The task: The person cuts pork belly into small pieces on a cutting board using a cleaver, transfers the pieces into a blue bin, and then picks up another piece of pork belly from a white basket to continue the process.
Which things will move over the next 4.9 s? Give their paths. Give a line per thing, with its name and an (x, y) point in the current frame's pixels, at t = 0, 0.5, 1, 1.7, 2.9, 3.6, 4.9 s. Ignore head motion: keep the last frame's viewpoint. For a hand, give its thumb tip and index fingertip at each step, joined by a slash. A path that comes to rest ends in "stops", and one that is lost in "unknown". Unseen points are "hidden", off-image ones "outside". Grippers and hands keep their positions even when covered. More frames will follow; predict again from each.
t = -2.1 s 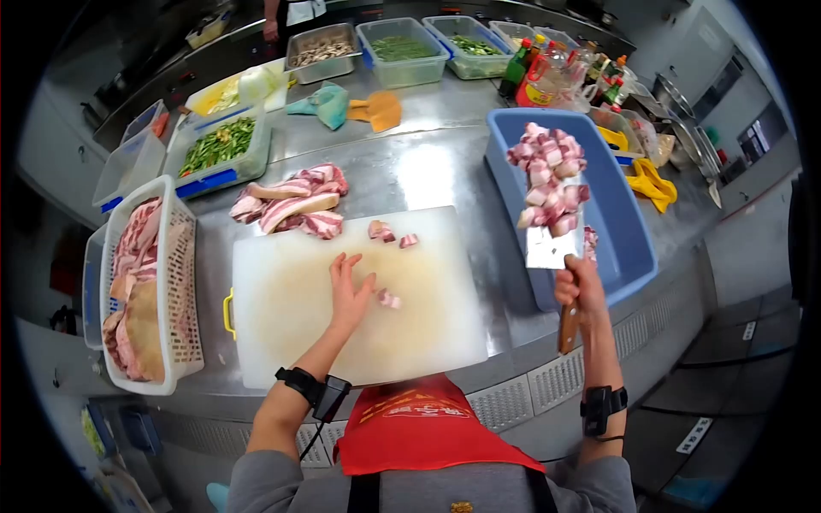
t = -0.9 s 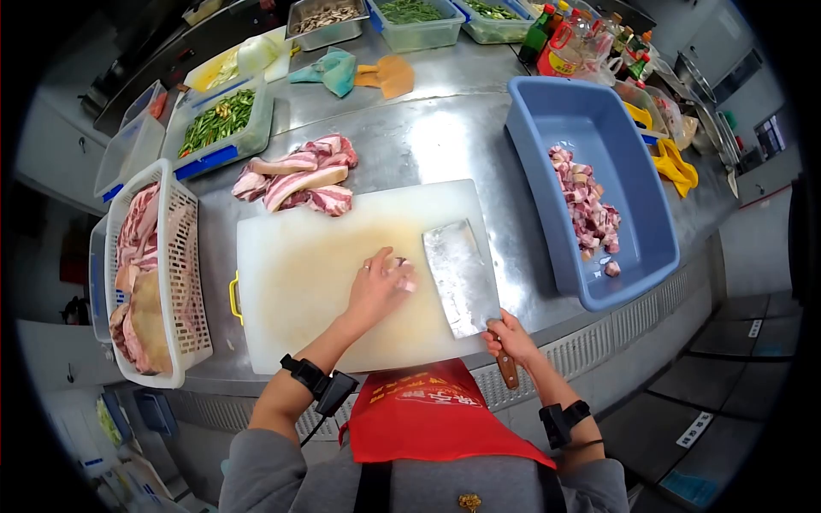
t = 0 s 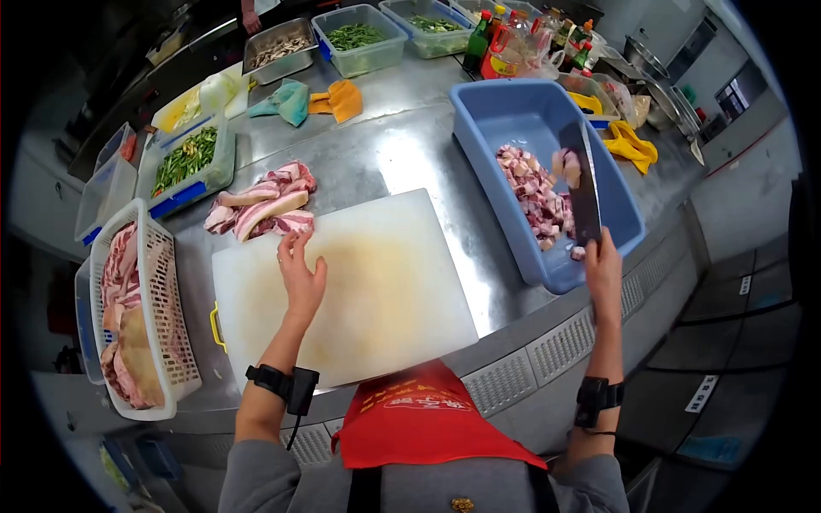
cleaver with wooden handle: (585, 195) (445, 232) (394, 269) (406, 264) (334, 280) (346, 298) (358, 304)
pork belly strip with pale rind: (268, 209) (268, 209) (273, 207) (330, 305) (331, 318) (330, 322) (327, 328)
left hand: (319, 261)/(309, 235) (272, 240)/(258, 217) (261, 229)/(247, 210) (335, 328)/(319, 307) (356, 309)/(354, 302) (353, 317)/(350, 309) (344, 334)/(339, 324)
right hand: (596, 239)/(592, 237) (472, 277)/(474, 281) (421, 306)/(417, 308) (437, 302)/(432, 300) (385, 305)/(386, 299) (403, 326)/(402, 318) (415, 331)/(410, 323)

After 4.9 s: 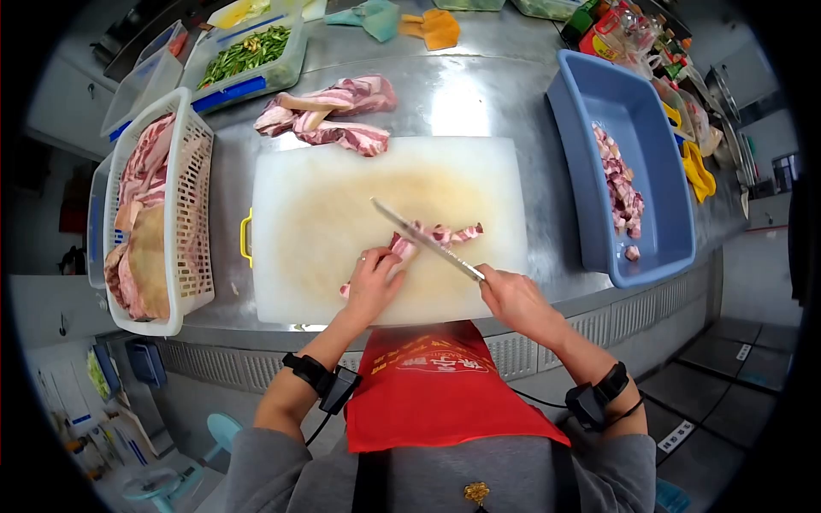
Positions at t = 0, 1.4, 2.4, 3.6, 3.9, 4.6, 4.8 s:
cleaver with wooden handle: (431, 242) (458, 234) (409, 213) (420, 246) (389, 229) (457, 233) (450, 241)
pork belly strip with pale rind: (381, 262) (416, 240) (407, 251) (399, 260) (398, 261) (428, 244) (427, 244)
pile of pork belly cubes: (452, 235) (452, 235) (452, 235) (452, 235) (452, 235) (474, 207) (470, 204)
left hand: (398, 272)/(397, 260) (432, 248)/(434, 235) (422, 257)/(422, 246) (407, 273)/(407, 263) (406, 275)/(405, 264) (432, 260)/(430, 249) (429, 258)/(428, 249)
right hand: (487, 287)/(484, 277) (511, 281)/(510, 272) (460, 258)/(459, 248) (477, 289)/(476, 279) (438, 270)/(438, 260) (504, 286)/(506, 275) (499, 289)/(499, 280)

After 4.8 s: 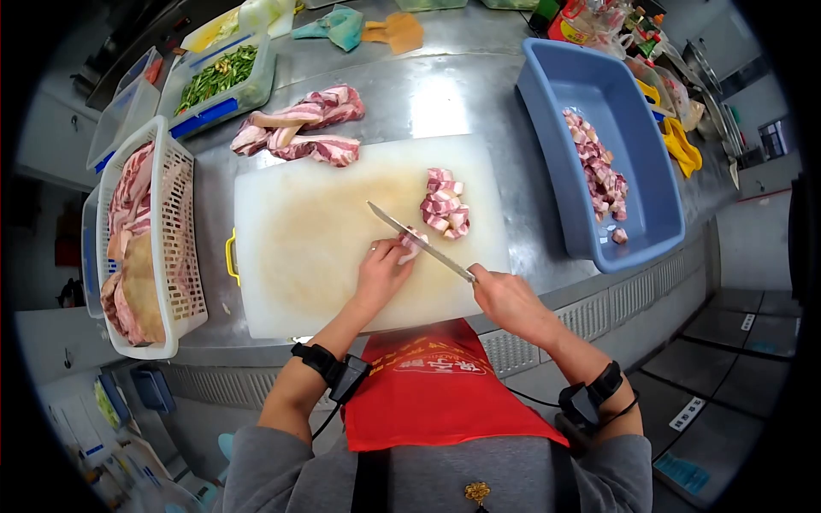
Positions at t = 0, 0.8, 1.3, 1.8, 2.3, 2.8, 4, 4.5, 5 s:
cleaver with wooden handle: (423, 244) (414, 252) (395, 239) (437, 206) (461, 205) (458, 216) (440, 224) stops
streaky pork belly strip: (318, 147) (318, 147) (318, 147) (318, 147) (318, 147) (318, 147) (242, 189) (332, 218) (340, 264)
left hand: (408, 262)/(405, 252) (405, 270)/(401, 260) (404, 263)/(400, 259) (380, 227)/(384, 211) (372, 224)/(381, 214) (327, 195)/(332, 178) (258, 194)/(232, 171) (330, 240)/(341, 215) (352, 292)/(340, 262)
right hand: (477, 286)/(477, 277) (474, 291)/(474, 282) (449, 272)/(445, 261) (494, 260)/(491, 242) (490, 252)/(488, 251) (492, 263)/(488, 265) (475, 267)/(477, 254) stops

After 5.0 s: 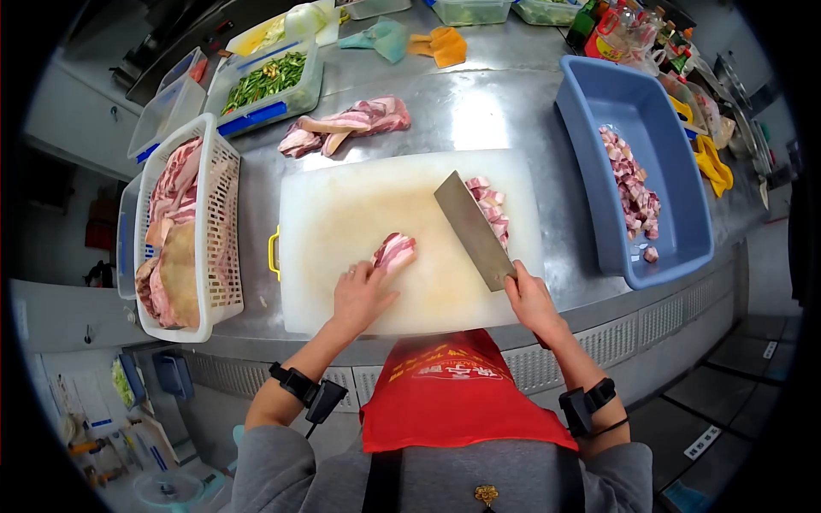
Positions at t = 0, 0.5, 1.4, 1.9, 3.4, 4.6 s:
cleaver with wooden handle: (476, 236) (475, 237) (463, 246) (416, 213) (408, 229) (453, 236)
streaky pork belly strip: (381, 265) (412, 262) (413, 264) (408, 264) (398, 269) (401, 273)
left hand: (391, 294)/(382, 264) (438, 261)/(435, 237) (443, 255)/(442, 243) (442, 256)/(441, 244) (425, 269)/(425, 257) (413, 268)/(412, 250)
right hand: (508, 278)/(511, 269) (510, 282)/(513, 276) (510, 294)/(508, 280) (466, 255)/(463, 243) (457, 269)/(454, 256) (498, 276)/(497, 265)

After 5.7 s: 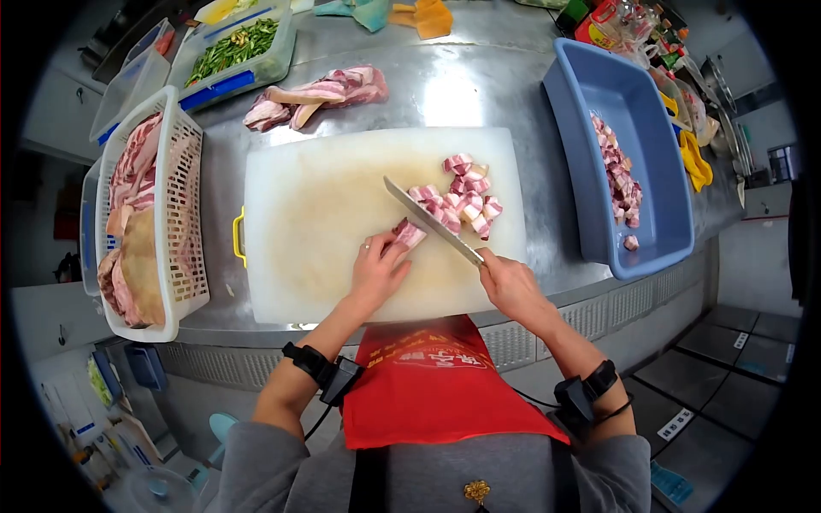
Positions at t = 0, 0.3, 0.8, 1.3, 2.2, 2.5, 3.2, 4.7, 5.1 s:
cleaver with wooden handle: (436, 224) (418, 238) (426, 229) (375, 227) (394, 245) (448, 208) (416, 229) (421, 259) (381, 237)
streaky pork belly strip: (391, 250) (392, 247) (387, 255) (384, 256) (383, 263) (412, 246) (410, 249) (400, 257) (400, 260)
left hand: (402, 260)/(403, 247) (404, 261)/(405, 248) (394, 271)/(394, 256) (396, 272)/(397, 257) (384, 274)/(383, 261) (415, 260)/(413, 244) (414, 262)/(414, 251) (401, 272)/(399, 264) (402, 271)/(400, 262)
right hand: (483, 270)/(480, 257) (477, 284)/(473, 272) (479, 274)/(475, 263) (431, 264)/(427, 251) (453, 282)/(448, 269) (499, 256)/(495, 239) (469, 271)/(467, 261) (481, 297)/(478, 287) (438, 274)/(435, 263)

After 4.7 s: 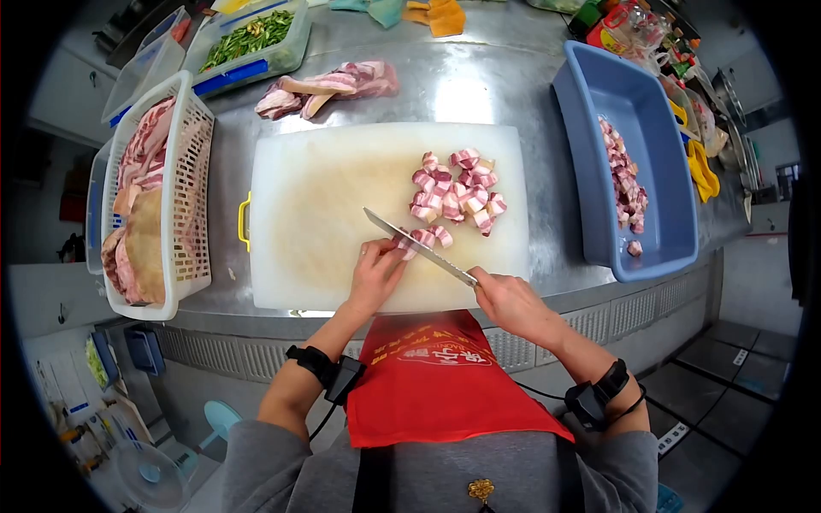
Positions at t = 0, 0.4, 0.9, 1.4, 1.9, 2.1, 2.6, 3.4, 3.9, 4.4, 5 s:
cleaver with wooden handle: (422, 249) (384, 225) (515, 193) (509, 243) (473, 258) (508, 234) (685, 233) (673, 236) (563, 227) (487, 224) (498, 235)
pile of pork belly cubes: (457, 191) (457, 191) (457, 191) (464, 190) (458, 187) (493, 171) (677, 190) (631, 181) stops
small clump of pork belly cubes: hidden hidden hidden hidden hidden hidden (462, 165) (462, 165) (457, 168) (418, 216) (546, 194)
single pork belly cube: hidden hidden hidden hidden hidden hidden (576, 194) (551, 188) hidden hidden hidden
left hand: (402, 263)/(400, 254) (403, 262)/(401, 253) (427, 223)/(423, 205) (458, 235)/(444, 188) (478, 233)/(456, 188) (522, 223)/(507, 170) (554, 163)/(567, 137) (546, 187)/(550, 181) (472, 193)/(478, 174) (427, 223)/(423, 210) (551, 208)/(550, 192)
right hand: (480, 290)/(478, 280) (439, 266)/(436, 255) (531, 250)/(526, 245) (515, 284)/(515, 285) (481, 282)/(478, 279) (513, 274)/(511, 271) (680, 265)/(677, 265) (656, 299)/(656, 291) (571, 282)/(568, 271) (515, 271)/(515, 263) (519, 270)/(513, 266)

